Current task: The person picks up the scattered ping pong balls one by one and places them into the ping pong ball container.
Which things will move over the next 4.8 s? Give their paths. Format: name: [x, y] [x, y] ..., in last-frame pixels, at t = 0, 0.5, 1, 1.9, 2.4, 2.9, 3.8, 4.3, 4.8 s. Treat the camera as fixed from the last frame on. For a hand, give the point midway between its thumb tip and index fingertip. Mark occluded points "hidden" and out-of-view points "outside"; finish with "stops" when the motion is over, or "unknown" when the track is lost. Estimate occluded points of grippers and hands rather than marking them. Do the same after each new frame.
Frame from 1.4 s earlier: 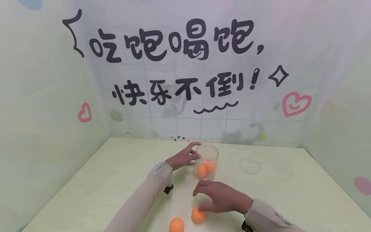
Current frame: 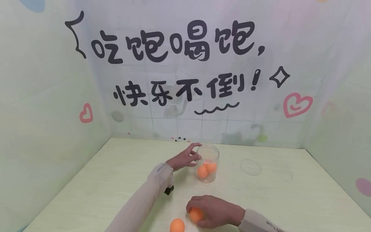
orange ping pong ball: [196, 215] [198, 210] [204, 199] [211, 182] [213, 176] [214, 168] [212, 160] [210, 152] [208, 149]
right hand: [188, 216] [190, 213] [196, 202] [202, 185] [204, 179] [205, 172] [202, 163] [200, 155] [198, 152]

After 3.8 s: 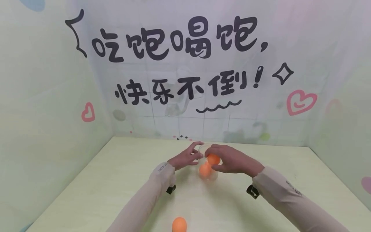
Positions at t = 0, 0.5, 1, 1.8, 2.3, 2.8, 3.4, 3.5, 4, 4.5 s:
orange ping pong ball: [213, 159] [212, 151] [210, 148] [209, 150] [209, 150] [208, 150] [205, 161] stops
right hand: [204, 162] [202, 154] [200, 151] [199, 152] [198, 152] [198, 152] [199, 153] [199, 152] [203, 148] [208, 151]

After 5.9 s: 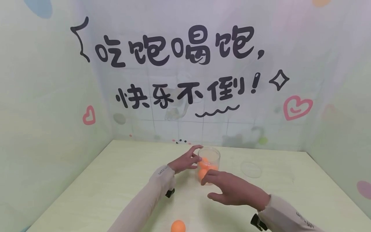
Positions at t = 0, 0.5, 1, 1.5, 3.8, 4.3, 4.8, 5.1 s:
orange ping pong ball: hidden hidden hidden hidden hidden [209, 228] [215, 210] [216, 202]
right hand: [200, 190] [200, 195] [201, 198] [199, 207] outside outside [204, 214] [206, 205]

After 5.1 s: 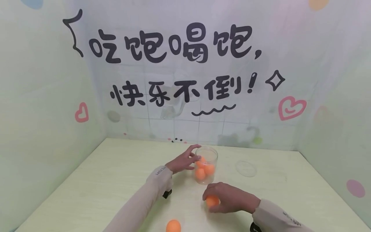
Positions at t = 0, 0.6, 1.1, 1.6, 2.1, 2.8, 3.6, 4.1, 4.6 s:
orange ping pong ball: [213, 201] [213, 190] [216, 178] [216, 160] [214, 153] [210, 151] [207, 154] [207, 153] [209, 158]
right hand: [202, 205] [203, 193] [205, 182] [205, 163] [203, 156] [199, 155] [197, 157] stops

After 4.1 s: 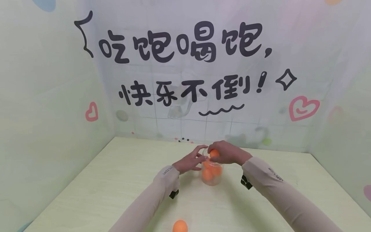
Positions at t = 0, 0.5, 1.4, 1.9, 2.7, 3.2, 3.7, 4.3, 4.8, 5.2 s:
right hand: [204, 157] [203, 157] [204, 157] [204, 157] [205, 156] [207, 157] [207, 165] [204, 175] [199, 185] [197, 195]

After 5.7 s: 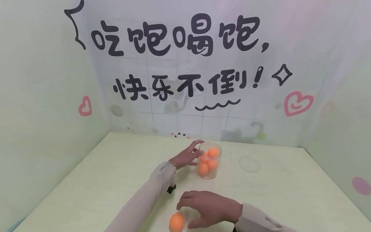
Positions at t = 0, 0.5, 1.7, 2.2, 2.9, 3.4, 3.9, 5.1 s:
orange ping pong ball: [177, 222] [177, 223] [185, 217] [195, 198] [206, 167] [213, 145] [210, 144] [208, 157]
right hand: [178, 217] [171, 226] [176, 220] [186, 203] [195, 170] [202, 148] [200, 147] [199, 149]

